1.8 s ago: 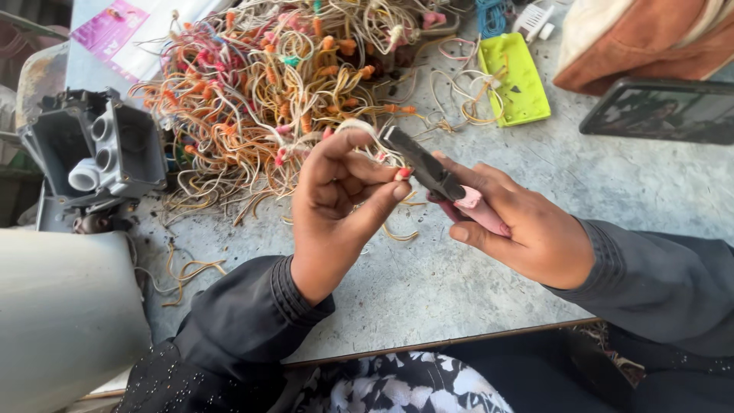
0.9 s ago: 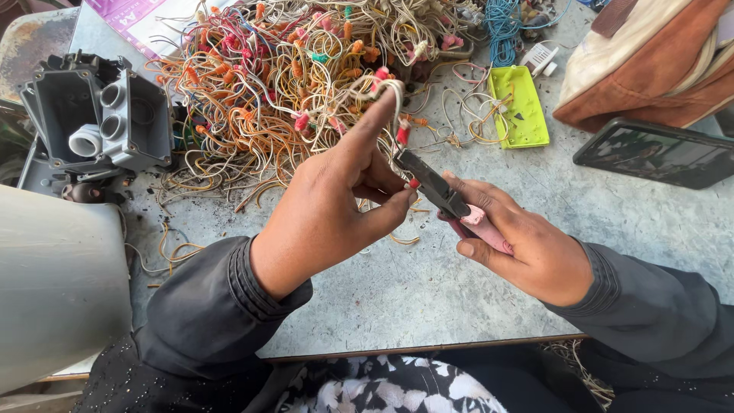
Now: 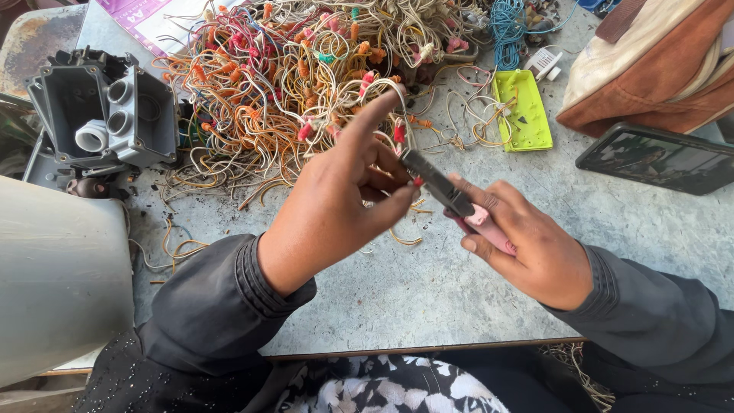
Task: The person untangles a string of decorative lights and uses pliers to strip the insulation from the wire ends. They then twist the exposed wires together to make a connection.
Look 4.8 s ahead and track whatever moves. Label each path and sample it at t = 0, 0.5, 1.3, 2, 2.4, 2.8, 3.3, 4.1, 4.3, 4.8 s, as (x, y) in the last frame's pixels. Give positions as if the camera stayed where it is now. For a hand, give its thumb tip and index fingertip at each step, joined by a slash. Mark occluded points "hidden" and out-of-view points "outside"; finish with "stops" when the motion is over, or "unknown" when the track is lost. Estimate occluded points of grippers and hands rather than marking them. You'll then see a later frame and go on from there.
pliers with pink and red handles: (466, 209) (469, 205) (470, 210) (468, 210) (460, 211) (457, 209) (459, 211) (452, 208) (450, 209) (459, 214)
white light string with red sockets: (409, 171) (424, 167) (428, 171) (427, 168) (427, 165) (433, 164) (435, 171) (419, 167) (420, 166) (427, 171)
left hand: (407, 194)/(390, 97) (415, 190)/(418, 166) (424, 190)/(417, 180) (421, 185)/(416, 176) (420, 180)/(419, 169) (421, 179)/(418, 171) (419, 183)/(422, 170) (407, 178)/(410, 161) (408, 177)/(411, 162) (418, 184)/(415, 170)
right hand: (464, 246)/(455, 179) (465, 242)/(461, 170) (467, 253)/(464, 173) (458, 273)/(449, 196) (456, 259)/(434, 225) (451, 262)/(438, 238) (455, 243)/(437, 248) (456, 251)/(432, 220) (453, 253)/(442, 226) (465, 261)/(450, 208)

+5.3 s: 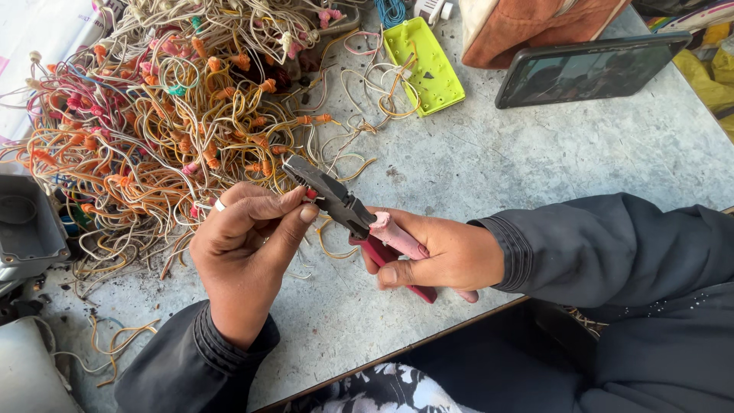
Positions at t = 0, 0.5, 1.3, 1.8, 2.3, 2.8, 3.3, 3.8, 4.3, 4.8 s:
pliers with pink and red handles: (364, 224) (365, 218) (366, 215) (354, 206) (354, 216) (354, 228) stops
white light string with red sockets: (310, 194) (307, 194) (314, 196) (278, 196) (338, 248) (365, 260) (355, 262) (360, 226) (356, 208) (343, 236)
left hand: (307, 213)/(296, 201) (301, 208)/(295, 194) (309, 213)/(300, 193) (273, 200)/(263, 182) (346, 256)/(344, 234) (382, 290)/(364, 256) (344, 316)/(345, 288) (166, 334)/(185, 312) (93, 359)/(69, 312) (337, 243)/(341, 220)
right hand: (388, 278)/(351, 226) (379, 264)/(342, 233) (384, 260)/(367, 228) (386, 249)/(357, 211) (389, 244)/(356, 196) (388, 282)/(376, 257) (392, 309)/(414, 293) (398, 245)/(390, 231) (406, 224)/(390, 217) (407, 350)/(364, 317)

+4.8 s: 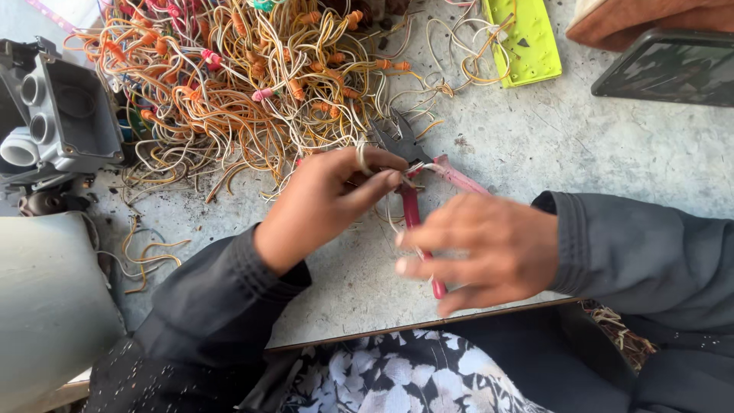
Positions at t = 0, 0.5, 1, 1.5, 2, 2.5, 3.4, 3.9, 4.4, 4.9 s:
pliers with pink and red handles: (417, 165) (417, 165) (417, 165) (417, 165) (417, 165) (417, 165) (417, 165) (417, 165) (417, 165) (440, 112)
white light string with red sockets: (401, 178) (414, 184) (409, 205) (412, 202) (398, 158) (414, 138) (408, 170) (395, 168) (376, 152) (370, 147)
left hand: (393, 184)/(400, 163) (401, 194)/(402, 179) (407, 206)/(398, 195) (399, 216)/(403, 186) (332, 146)/(336, 134) (357, 164)/(355, 109) (391, 188)/(399, 173) (389, 178)/(397, 149) (372, 163)/(381, 142) (357, 153)/(371, 142)
right hand: (445, 304)/(409, 262) (435, 203)/(418, 164) (426, 222)/(423, 187) (430, 207)/(428, 183) (450, 159)/(440, 162) (446, 137)/(427, 136) (424, 189)/(428, 172) (428, 172)/(402, 150) (451, 173)/(457, 142) (474, 137)/(479, 93)

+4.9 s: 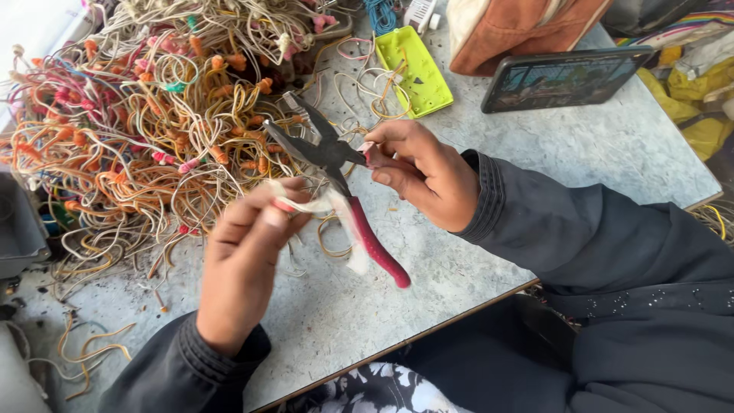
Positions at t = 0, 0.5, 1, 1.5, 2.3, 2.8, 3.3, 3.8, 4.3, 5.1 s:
pliers with pink and red handles: (342, 164) (327, 169) (332, 176) (335, 187) (338, 188) (343, 191) (396, 124) (344, 185) (338, 177) (343, 181)
white light string with red sockets: (289, 206) (340, 235) (339, 241) (335, 228) (336, 223) (338, 225) (270, 191) (306, 201) (308, 206) (335, 225)
left hand: (278, 215)/(290, 202) (333, 242)/(343, 229) (328, 247)/(339, 234) (322, 238)/(332, 221) (328, 234)/(338, 218) (324, 236)/(333, 226) (261, 206)/(269, 186) (289, 211)/(304, 199) (294, 217)/(309, 201) (327, 238)/(335, 217)
right hand: (381, 178)/(373, 142) (389, 185)/(364, 192) (374, 284)/(338, 176) (385, 245)/(336, 201) (369, 210)/(368, 179) (382, 211)/(356, 204) (430, 155)/(420, 157) (397, 208)/(383, 220) (371, 207)/(351, 194) (388, 246)/(347, 191)

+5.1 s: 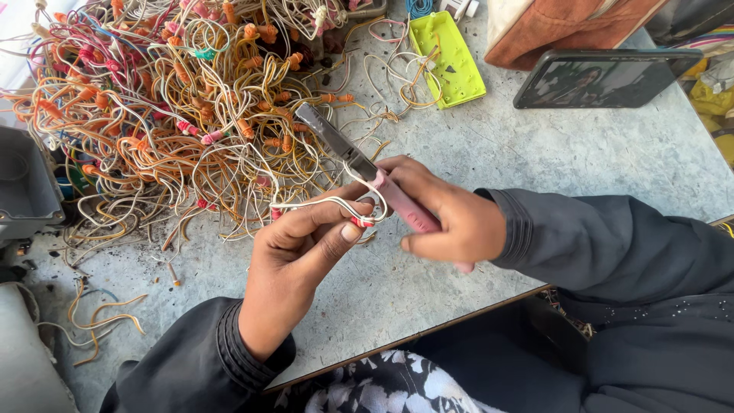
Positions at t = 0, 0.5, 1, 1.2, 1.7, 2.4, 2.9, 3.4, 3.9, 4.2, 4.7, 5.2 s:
pliers with pink and red handles: (373, 174) (384, 193) (381, 191) (385, 191) (386, 206) (377, 198) (372, 203) (373, 201) (368, 205) (363, 206) (374, 218) (378, 219)
white light string with red sockets: (361, 219) (317, 190) (310, 192) (298, 195) (286, 200) (283, 205) (287, 193) (314, 200) (307, 206) (310, 206) (327, 220) (331, 229)
left hand: (352, 232)/(362, 210) (304, 204)/(313, 186) (301, 204)/(308, 191) (291, 204)/(294, 196) (283, 206)/(282, 199) (279, 211)/(275, 210) (287, 208)/(285, 202) (307, 215)/(307, 203) (309, 221)/(308, 208) (301, 220)/(297, 209) (319, 232)/(309, 221) (322, 246)/(312, 232)
right hand: (409, 246)/(373, 185) (409, 250)/(378, 218) (404, 243)/(376, 207) (406, 243)/(376, 207) (409, 252)/(380, 215) (410, 251)/(384, 215) (406, 255)/(379, 219) (396, 254)/(373, 212) (390, 249)/(372, 211) (391, 244)/(369, 206) (394, 259)/(386, 223) (396, 264)/(397, 220)

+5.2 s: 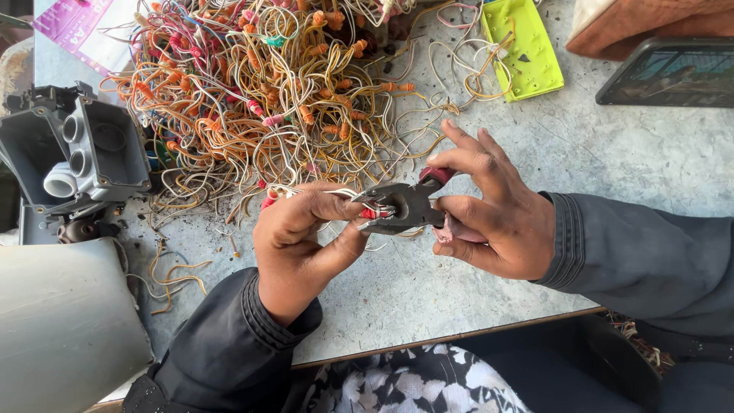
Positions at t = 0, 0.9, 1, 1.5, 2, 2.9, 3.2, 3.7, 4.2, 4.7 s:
pliers with pink and red handles: (422, 206) (425, 204) (425, 204) (422, 205) (440, 228) (437, 217) (439, 217) (427, 205) (436, 209) (433, 214)
white light string with red sockets: (372, 212) (367, 211) (369, 212) (367, 211) (385, 243) (386, 227) (388, 227) (371, 217) (387, 220) (387, 225)
left hand: (362, 229)/(352, 214) (361, 226)/(351, 211) (364, 229)/(353, 212) (367, 226)/(356, 216) (386, 259)/(374, 244) (379, 241)/(366, 228) (380, 239)/(369, 228) (367, 232)/(355, 221) (385, 235)/(370, 225) (389, 242)/(376, 229)
right hand: (437, 256)/(442, 210) (437, 251)/(445, 208) (437, 246)/(450, 207) (432, 238)/(456, 186) (442, 237)/(463, 210) (452, 239)/(460, 215) (452, 236)/(463, 214) (453, 229)/(454, 203) (466, 231)/(456, 209) (455, 236)/(455, 213)

